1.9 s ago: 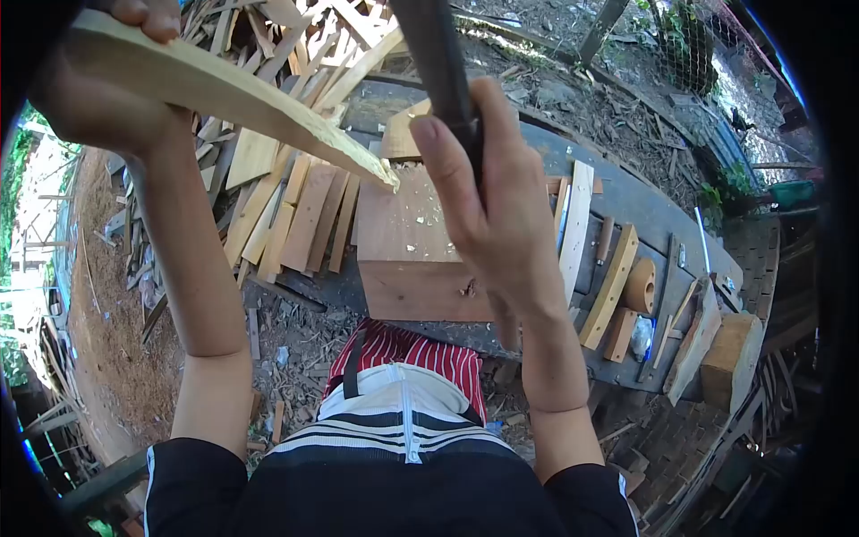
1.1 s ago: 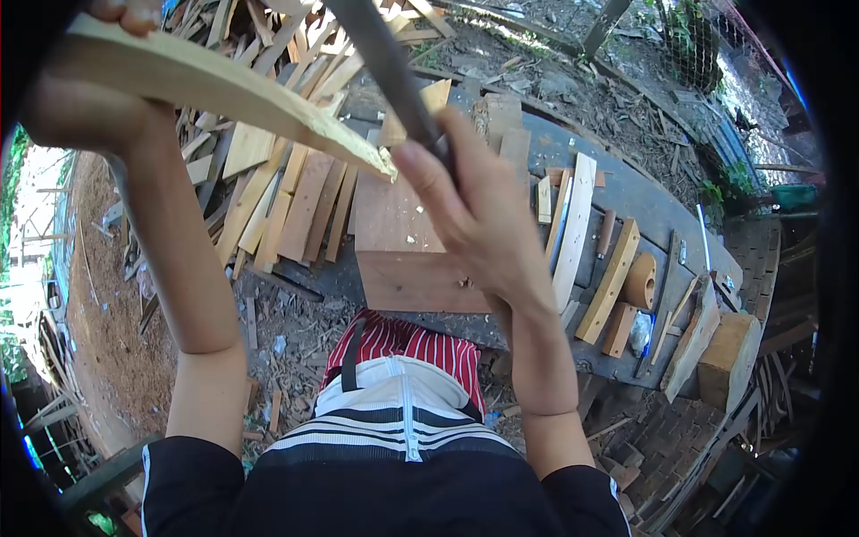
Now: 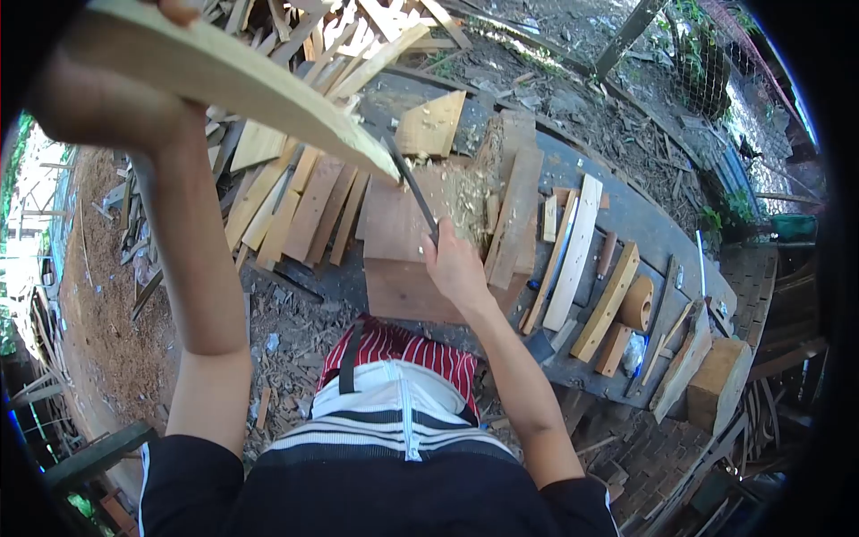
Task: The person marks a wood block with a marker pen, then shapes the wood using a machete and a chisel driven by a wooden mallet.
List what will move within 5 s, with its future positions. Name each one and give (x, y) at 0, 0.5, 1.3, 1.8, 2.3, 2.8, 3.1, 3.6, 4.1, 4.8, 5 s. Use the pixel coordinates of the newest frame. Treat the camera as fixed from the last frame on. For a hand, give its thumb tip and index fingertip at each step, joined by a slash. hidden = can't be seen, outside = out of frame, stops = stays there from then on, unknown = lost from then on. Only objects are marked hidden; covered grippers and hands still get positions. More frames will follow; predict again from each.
long tapered pale wooden plank: (235, 78) (251, 88) (203, 160) (199, 231) (225, 247) (354, 174) (365, 190) (394, 198) (397, 191) (395, 186) (390, 184)
long-handled curved machete: (435, 235) (446, 166) (445, 234) (469, 215) (451, 234) stops
right hand: (425, 228)/(442, 225) (425, 187)/(437, 187) (440, 233)/(440, 248) (462, 226)/(478, 209) (414, 279)/(420, 259) (412, 249)/(407, 256) (410, 265)/(411, 278) (450, 268)/(452, 248) (455, 266)/(459, 240) (457, 265)/(456, 247) (457, 265)/(456, 247)

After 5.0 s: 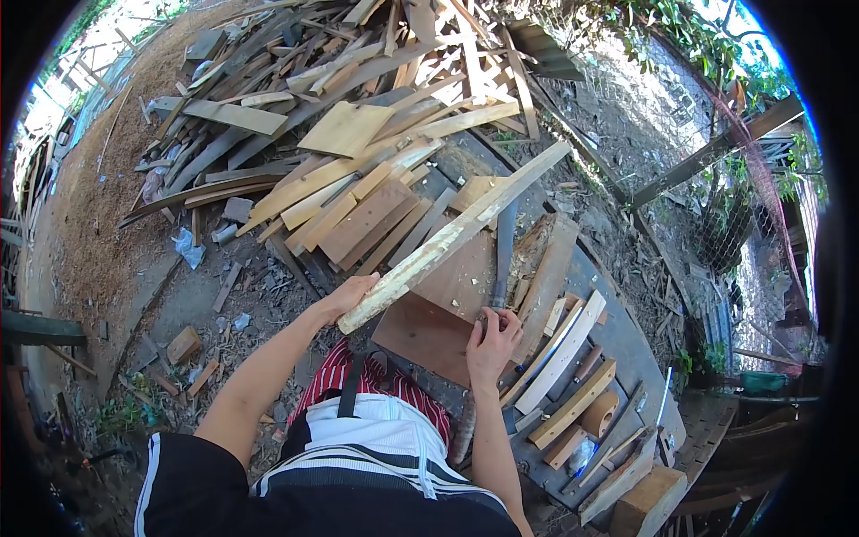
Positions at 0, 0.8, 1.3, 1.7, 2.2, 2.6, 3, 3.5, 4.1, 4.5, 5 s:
long tapered pale wooden plank: (454, 234) (448, 232) (466, 232) (466, 231) (460, 220) (467, 245) (467, 239) (464, 241) (471, 248) (465, 235) (441, 231)
left hand: (379, 273)/(389, 293) (386, 276)/(419, 303) (400, 306)/(388, 274) (389, 318)/(379, 265) (372, 309)/(388, 266) (390, 313)/(408, 296) (391, 298)/(398, 302) (391, 300)/(397, 304) (421, 337)/(419, 345) (451, 366)/(442, 368) (421, 253)/(471, 251)
right hand: (481, 325)/(488, 310) (482, 325)/(488, 311) (482, 324)/(488, 310) (480, 326)/(487, 310) (482, 325)/(487, 310) (483, 325)/(488, 310) (480, 327)/(496, 300) (481, 327)/(503, 298) (479, 324)/(501, 298) (438, 320)/(478, 301) (442, 346)/(472, 312)

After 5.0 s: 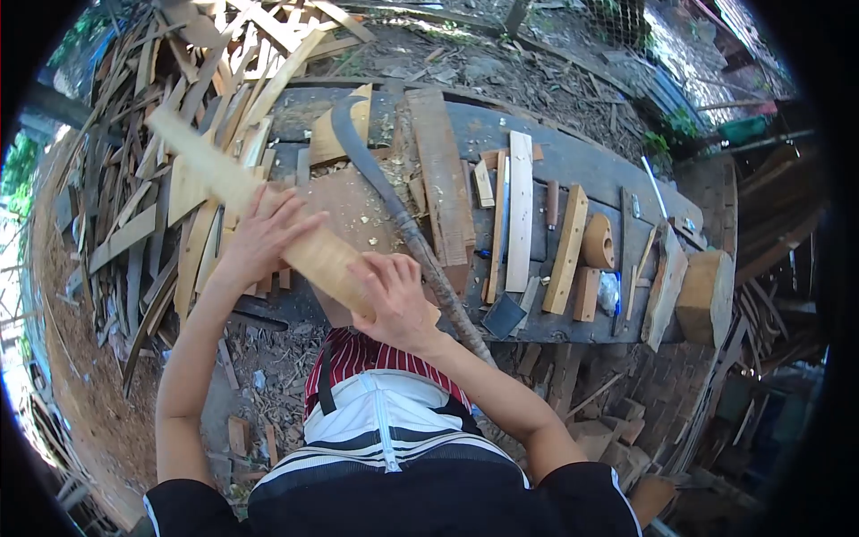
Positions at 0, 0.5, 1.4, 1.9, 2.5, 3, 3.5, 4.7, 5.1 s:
long tapered pale wooden plank: (275, 217) (298, 259) (332, 241) (313, 239) (306, 251) (305, 290) stops
blue marker pen: (619, 293) (619, 293) (611, 288) (606, 262) (328, 222) (321, 202) (328, 192) (327, 159) (325, 149)
blue marker cap: hidden hidden hidden (596, 241) (320, 238) (325, 222) (332, 214) hidden hidden
left hand: (283, 244)/(314, 210) (300, 287)/(277, 244) (348, 266)/(303, 232) (341, 246)/(289, 219) (331, 248)/(314, 219) (329, 230)/(318, 237) (336, 223)/(322, 232) (302, 320)/(313, 330) (298, 319)/(310, 333)
right hand: (361, 310)/(356, 265) (526, 244)/(525, 237) (605, 298)/(611, 302) (607, 265)/(609, 263) (325, 207)/(338, 207) (322, 180)/(332, 195) (330, 174)/(341, 182) (321, 153)/(324, 149) (322, 148)/(326, 144)

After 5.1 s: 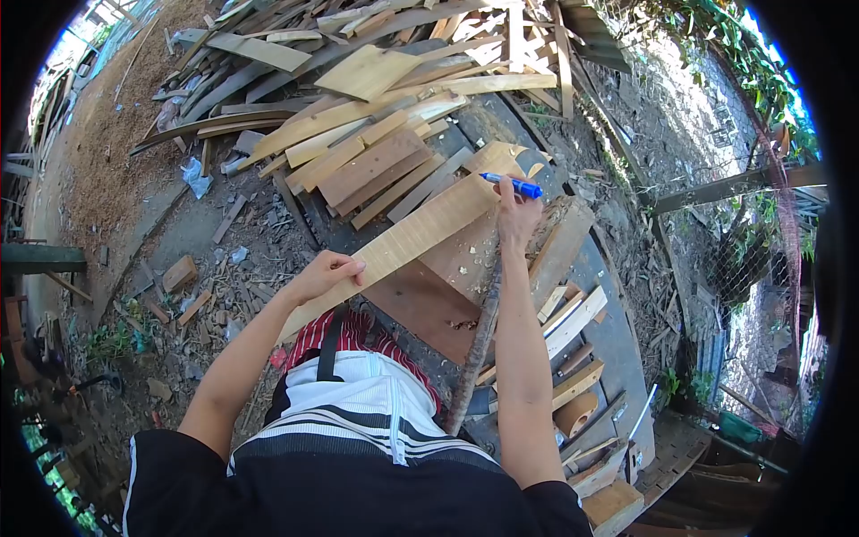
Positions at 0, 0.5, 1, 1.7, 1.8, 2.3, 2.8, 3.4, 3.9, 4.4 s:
long tapered pale wooden plank: (387, 252) (385, 252) (383, 252) (385, 254) (385, 255) (388, 252) (389, 251) (390, 252) (403, 242) (399, 245)
blue marker pen: (511, 184) (502, 184) (500, 182) (511, 187) (512, 188) (521, 200) (525, 211) (520, 231) (475, 230) (493, 203)
right hand: (505, 178)/(508, 176) (493, 178)/(497, 178) (494, 176)/(496, 176) (504, 180)/(508, 181) (506, 183)/(509, 184) (514, 193)/(515, 194) (517, 204)/(520, 204) (515, 224)/(517, 224) (465, 215)/(465, 218) (478, 190)/(479, 187)

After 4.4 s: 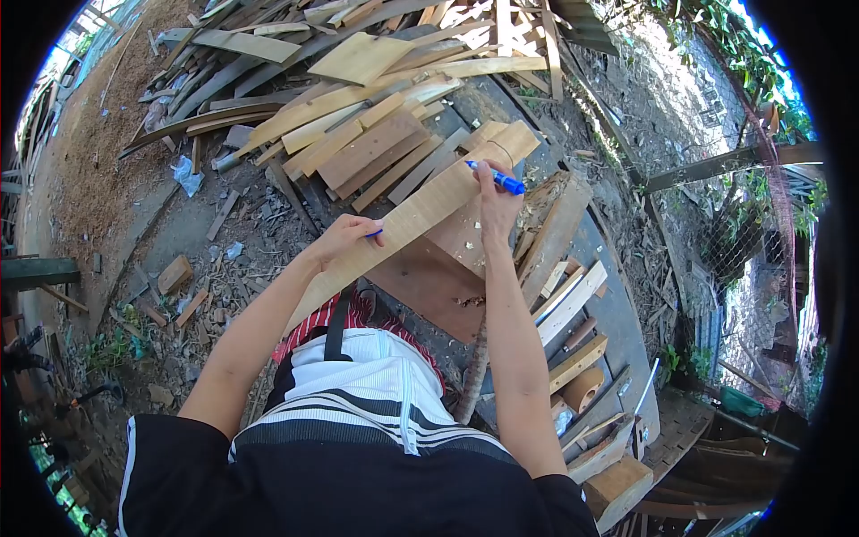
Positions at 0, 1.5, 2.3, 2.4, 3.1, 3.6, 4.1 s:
blue marker pen: (497, 177) (512, 155) (499, 168) (495, 170) (472, 195) (450, 221) (416, 240)
right hand: (482, 164)/(482, 162) (501, 143)/(505, 145) (485, 157)/(489, 158) (482, 159)/(486, 161) (456, 187)/(462, 184) (433, 214)/(440, 211) (396, 236)/(401, 229)

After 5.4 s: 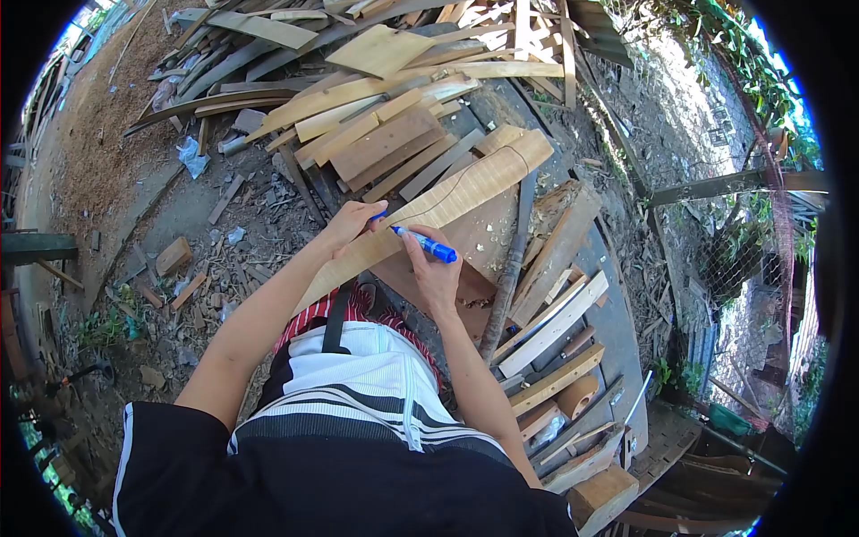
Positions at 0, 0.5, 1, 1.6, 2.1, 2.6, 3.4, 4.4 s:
blue marker pen: (425, 244) (420, 244) (403, 254) (394, 260) (398, 268) (400, 268) (458, 238) (506, 224)
right hand: (407, 237)/(412, 230) (402, 238)/(408, 230) (386, 250)/(392, 239) (374, 256)/(380, 246) (377, 266)/(383, 258) (380, 265)/(386, 258) (438, 230)/(444, 225) (492, 213)/(495, 211)

